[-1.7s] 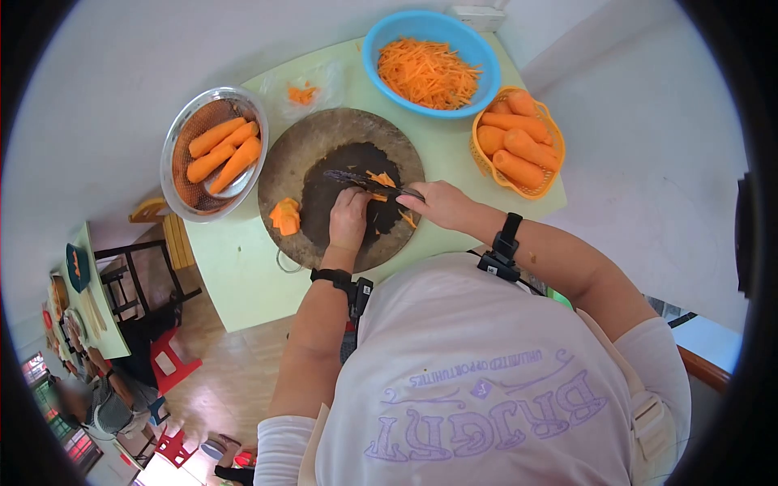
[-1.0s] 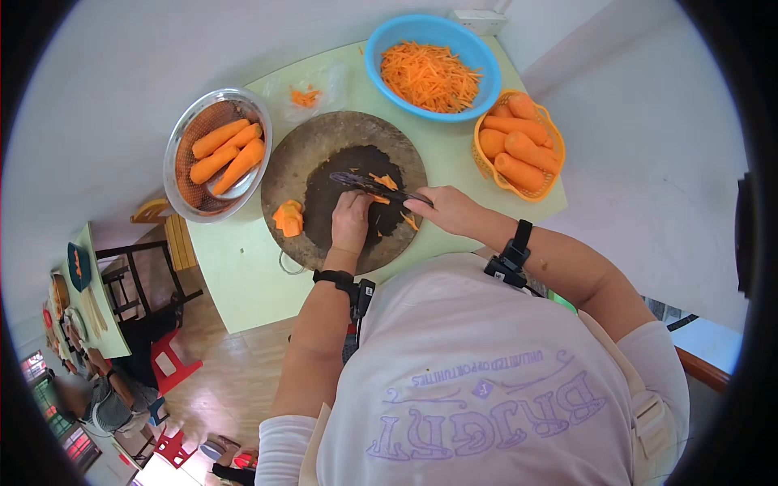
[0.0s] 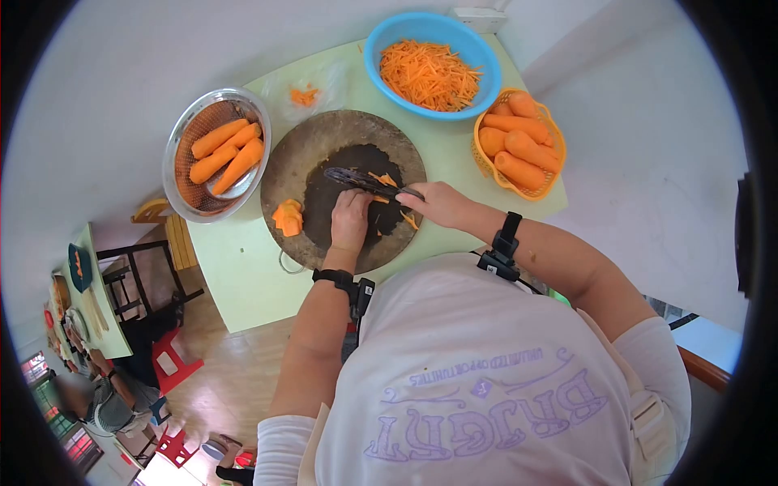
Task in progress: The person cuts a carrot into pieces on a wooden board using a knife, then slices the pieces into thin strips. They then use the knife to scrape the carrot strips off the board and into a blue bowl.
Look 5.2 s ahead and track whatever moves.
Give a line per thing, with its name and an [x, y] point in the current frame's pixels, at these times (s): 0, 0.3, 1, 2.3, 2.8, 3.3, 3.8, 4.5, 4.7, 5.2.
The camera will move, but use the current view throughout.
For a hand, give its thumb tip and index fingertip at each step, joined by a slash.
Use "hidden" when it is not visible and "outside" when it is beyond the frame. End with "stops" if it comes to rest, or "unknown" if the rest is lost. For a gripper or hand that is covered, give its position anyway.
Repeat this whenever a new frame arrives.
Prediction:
dark cleaver knife: [370, 183] [374, 184] [376, 186] [369, 184] [370, 180] [370, 184] [366, 181] [406, 151] [413, 160] [429, 182]
left hand: [368, 199]/[370, 197] [368, 199]/[368, 197] [368, 200]/[368, 197] [367, 201]/[369, 199] [367, 200]/[368, 196] [367, 201]/[367, 197] [367, 200]/[367, 197] [390, 218]/[395, 207] [405, 227]/[410, 218] [358, 204]/[350, 195]
right hand: [398, 200]/[410, 203] [403, 202]/[414, 204] [401, 203]/[416, 208] [397, 201]/[406, 204] [400, 198]/[410, 203] [398, 200]/[409, 205] [395, 194]/[406, 203] [434, 176]/[436, 188] [445, 182]/[443, 195] [458, 189]/[445, 215]

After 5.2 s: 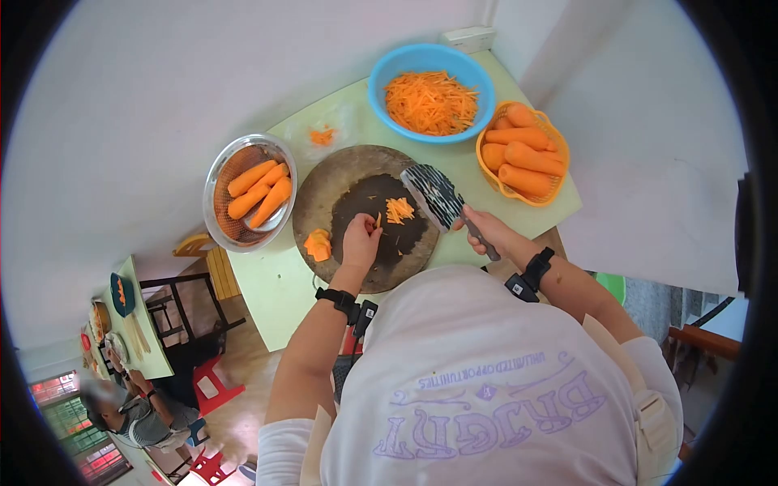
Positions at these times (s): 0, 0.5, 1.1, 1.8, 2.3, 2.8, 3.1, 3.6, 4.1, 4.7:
dark cleaver knife: [439, 202] [410, 228] [456, 77] [413, 172] [410, 198] [410, 198] [410, 196] [411, 196] [409, 197] [402, 207]
bunch of thin carrot pieces: [399, 210] [385, 218] [429, 74] hidden hidden hidden hidden hidden hidden hidden
stack of carrot slices: [319, 244] [319, 244] [319, 244] [318, 245] [319, 244] [318, 245] [316, 245] [317, 246] [375, 224] [387, 211]
left hand: [379, 228]/[371, 221] [388, 223]/[374, 216] [400, 108]/[384, 90] [316, 245]/[300, 240] [326, 256]/[313, 236] [326, 256]/[312, 244] [325, 258]/[312, 251] [321, 258]/[311, 250] [371, 221]/[367, 215] [389, 222]/[386, 211]
right hand: [465, 205]/[457, 230] [439, 226]/[431, 255] [483, 103]/[479, 115] [441, 180]/[442, 196] [438, 213]/[448, 218] [438, 212]/[450, 216] [438, 213]/[449, 217] [439, 212]/[450, 216] [436, 213]/[449, 218] [424, 220]/[436, 220]

